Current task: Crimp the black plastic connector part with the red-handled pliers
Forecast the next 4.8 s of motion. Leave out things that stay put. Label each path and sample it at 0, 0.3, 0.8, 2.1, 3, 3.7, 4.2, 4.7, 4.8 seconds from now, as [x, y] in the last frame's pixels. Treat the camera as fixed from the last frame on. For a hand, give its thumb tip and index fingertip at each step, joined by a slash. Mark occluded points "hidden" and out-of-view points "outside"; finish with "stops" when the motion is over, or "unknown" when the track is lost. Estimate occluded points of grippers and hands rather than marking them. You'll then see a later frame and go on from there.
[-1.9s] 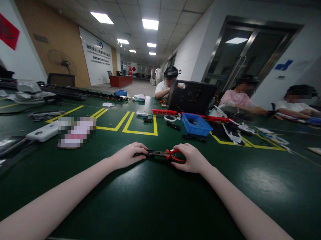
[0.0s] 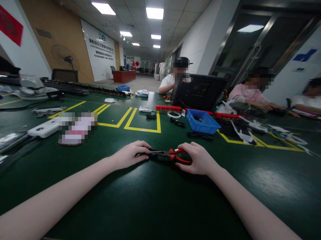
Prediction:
left hand: [147, 157]/[152, 156] [147, 157]/[152, 155] [146, 156]/[152, 155] [147, 156]/[153, 155] [147, 156]/[152, 156] [145, 153]/[152, 154] [143, 152]/[151, 153] [153, 160]/[151, 155] [153, 162]/[151, 156]
right hand: [177, 163]/[177, 151] [176, 163]/[176, 151] [176, 163]/[176, 151] [177, 162]/[178, 150] [176, 157]/[172, 144] stops

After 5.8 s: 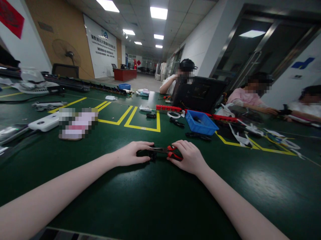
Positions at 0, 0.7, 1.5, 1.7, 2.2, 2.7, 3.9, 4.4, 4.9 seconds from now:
left hand: [149, 159]/[156, 150] [149, 159]/[156, 142] [150, 161]/[157, 145] [150, 161]/[157, 146] [151, 162]/[156, 146] [151, 163]/[155, 146] [144, 154]/[152, 149] unknown

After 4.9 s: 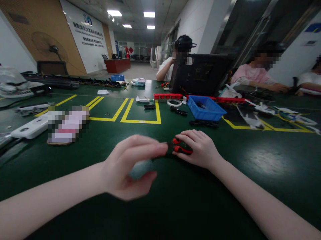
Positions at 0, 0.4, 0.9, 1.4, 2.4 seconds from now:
left hand: [152, 168]/[166, 153] [145, 150]/[155, 141] [152, 157]/[158, 142] [151, 149]/[157, 142] [152, 155]/[158, 145]

